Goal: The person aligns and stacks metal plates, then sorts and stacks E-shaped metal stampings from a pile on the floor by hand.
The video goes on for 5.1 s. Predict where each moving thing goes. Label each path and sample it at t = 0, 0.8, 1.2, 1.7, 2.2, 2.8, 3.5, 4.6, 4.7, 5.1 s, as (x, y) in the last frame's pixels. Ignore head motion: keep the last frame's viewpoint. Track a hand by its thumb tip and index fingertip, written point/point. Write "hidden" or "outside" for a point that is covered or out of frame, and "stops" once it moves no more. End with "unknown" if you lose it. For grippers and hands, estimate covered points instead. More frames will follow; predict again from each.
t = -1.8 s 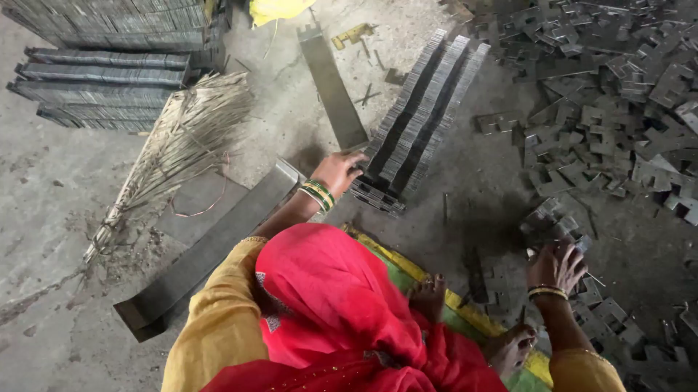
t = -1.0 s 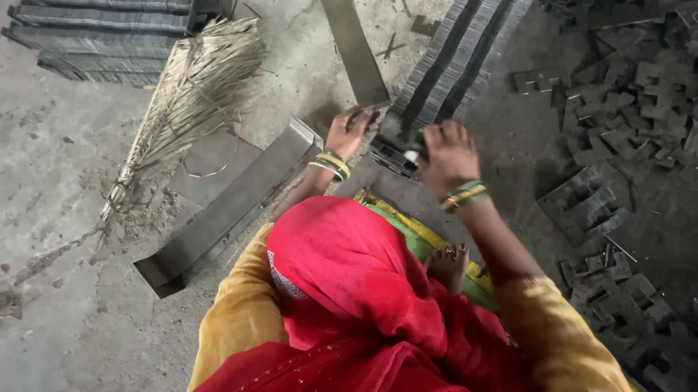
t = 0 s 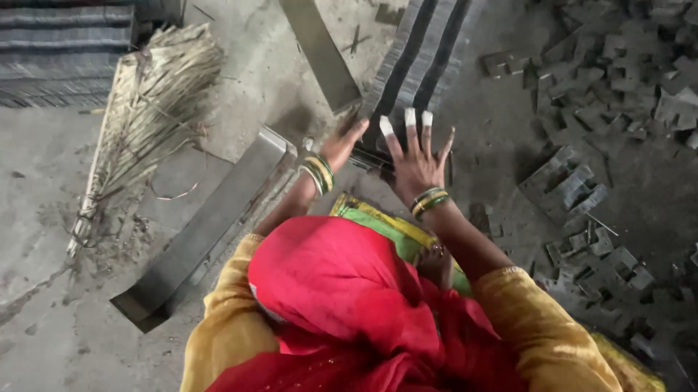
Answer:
small batch of E-shaped stampings: hidden (567, 182) (557, 200) (476, 150) (372, 152) (377, 124) (421, 90) (473, 173) (444, 158) (450, 135)
left hand: (360, 128)/(361, 116) (355, 124)/(355, 123) (355, 124)/(353, 124) (359, 117)/(361, 109) (335, 113)/(342, 105) (350, 120)/(354, 135) (347, 117)/(354, 109) (344, 123)/(347, 121) (348, 123)/(347, 123) (355, 134)/(360, 130)
right hand: (373, 171)/(390, 130) (548, 201)/(562, 183) (551, 212)/(573, 196) (474, 172)/(480, 159) (386, 165)/(386, 148) (401, 137)/(391, 119) (415, 141)/(445, 114) (488, 165)/(490, 165) (431, 163)/(443, 154) (446, 145)/(465, 141)

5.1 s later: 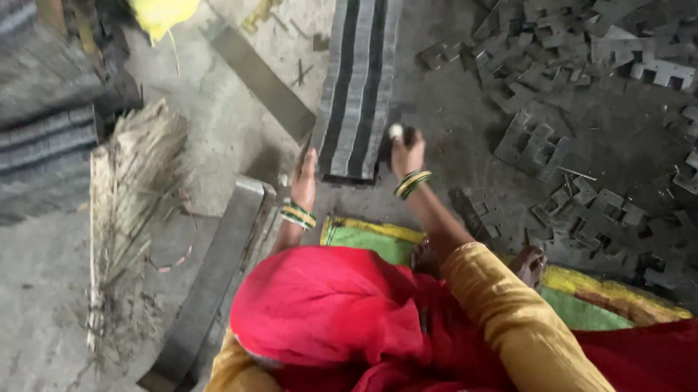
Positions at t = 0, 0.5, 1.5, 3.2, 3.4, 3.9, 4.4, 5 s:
nested metal strips with bent ends: (213, 289) (213, 289) (213, 289) (213, 289) (196, 277) (199, 278) (178, 252) (232, 211)
small batch of E-shaped stampings: (401, 128) (405, 101) (341, 170) hidden hidden hidden hidden hidden
left hand: (308, 156)/(314, 150) (306, 151)/(311, 146) (308, 142)/(309, 135) (171, 340)/(132, 354) (133, 370)/(129, 380) (145, 377)/(143, 387) (138, 353)/(116, 377) (301, 150)/(300, 123)
right hand: (400, 138)/(417, 130) (405, 97)/(406, 92) (366, 175)/(356, 163) (439, 150)/(441, 137) (439, 159)/(441, 148) (440, 165)/(440, 160) (447, 183)/(444, 172) (503, 204)/(504, 194)

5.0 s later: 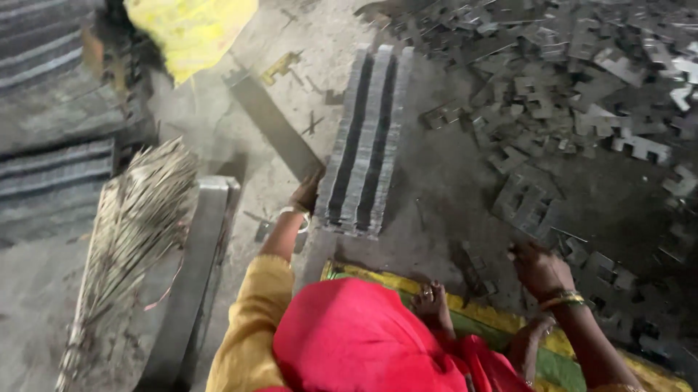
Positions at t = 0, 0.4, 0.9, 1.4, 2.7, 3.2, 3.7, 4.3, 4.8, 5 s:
long flat metal strip: (275, 125) (284, 129) (327, 108) (392, 134) (431, 125) (431, 125) (431, 125) (431, 125) (431, 125) (412, 123)
small stack of E-shaped plates: (528, 201) (528, 201) (528, 201) (528, 201) (528, 201) (528, 201) (531, 222) (518, 226) (524, 201) (424, 145)
left hand: (314, 193)/(316, 168) (296, 192)/(295, 184) (349, 183)/(349, 170) (391, 222)/(401, 216) (458, 199)/(465, 169) (547, 253)/(547, 230) (500, 252)/(501, 233) (504, 218)/(504, 207) (458, 227)/(443, 191) (406, 251)/(381, 221)
right hand: (511, 256)/(511, 247) (502, 241)/(502, 233) (495, 230)/(493, 222) (507, 233)/(503, 222) outside unknown

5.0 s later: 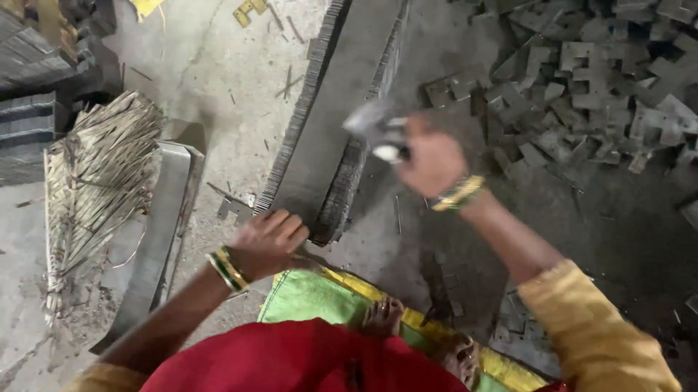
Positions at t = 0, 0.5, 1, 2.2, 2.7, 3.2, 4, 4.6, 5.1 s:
long flat metal strip: (334, 109) (315, 124) (328, 121) (496, 319) stops
small stack of E-shaped plates: (380, 125) (368, 8) (367, 2) hidden hidden hidden hidden hidden hidden
single E-shaped stamping: hidden hidden hidden hidden hidden (500, 280) (541, 254) (540, 268) (557, 282)
left hand: (314, 276)/(298, 232) (309, 263)/(284, 250) (307, 267)/(282, 245) (485, 292)/(489, 289) (494, 297)/(508, 296) (495, 286)/(507, 273) (540, 255)/(530, 245) (533, 266)/(525, 260) (552, 276)/(542, 272)
right hand: (399, 152)/(400, 134) (354, 69)/(347, 41) (432, 51)/outside outside/(697, 372) outside outside outside outside outside

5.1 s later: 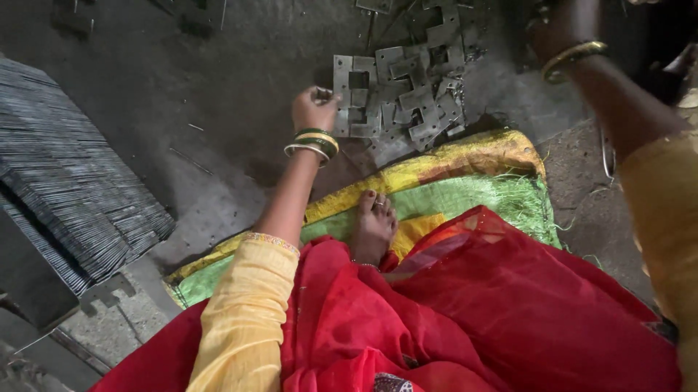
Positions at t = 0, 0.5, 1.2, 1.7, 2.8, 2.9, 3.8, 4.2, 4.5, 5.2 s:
bunch of loose E-shaped stampings: (414, 93) (414, 93) (388, 110) (379, 115) (373, 105) (368, 105) (340, 128) (345, 120) stops
shiny E-shaped stamping: hidden hidden (381, 44) (381, 44) (381, 44) (381, 44) (364, 48) outside outside outside
left hand: (339, 96)/(331, 100) (340, 93)/(332, 94) (364, 104)/(343, 94) (378, 116)/(354, 100) (376, 122)/(367, 104) (370, 120)/(360, 102) (345, 129)/(337, 118) (346, 127)/(336, 116) (348, 125)/(338, 116) (352, 125)/(339, 113)
right hand: (500, 43)/(498, 31) (514, 41)/(509, 31) (440, 84)/(438, 64) (392, 131)/(430, 69) (386, 133)/(404, 91) (380, 134)/(400, 89) (380, 48)/(354, 35) outside outside (460, 15)/outside

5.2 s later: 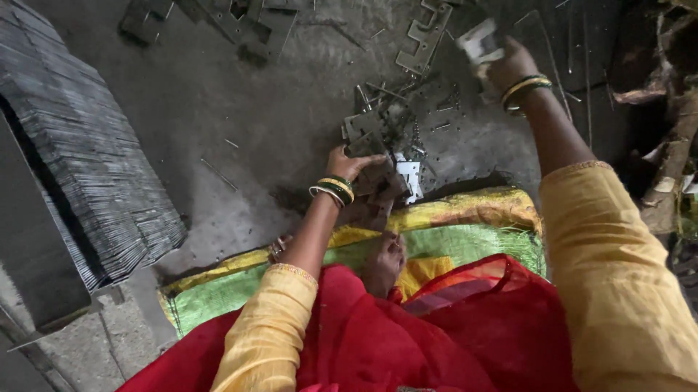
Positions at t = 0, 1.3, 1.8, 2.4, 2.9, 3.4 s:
bunch of loose E-shaped stampings: (378, 150) (385, 155) (375, 141) (377, 135) (378, 121) (329, 63)
shiny E-shaped stamping: (482, 49) (433, 118) hidden hidden hidden hidden
left hand: (381, 157)/(368, 144) (383, 165)/(349, 149) (377, 158)/(346, 144) (381, 157)/(361, 146) (379, 134)/(368, 130) (330, 76)/(310, 59)
right hand: (486, 74)/(488, 59) (447, 127)/(444, 105) (392, 169)/(426, 121) (392, 179)/(427, 123) (391, 166)/(417, 104) (355, 101)/(384, 48)

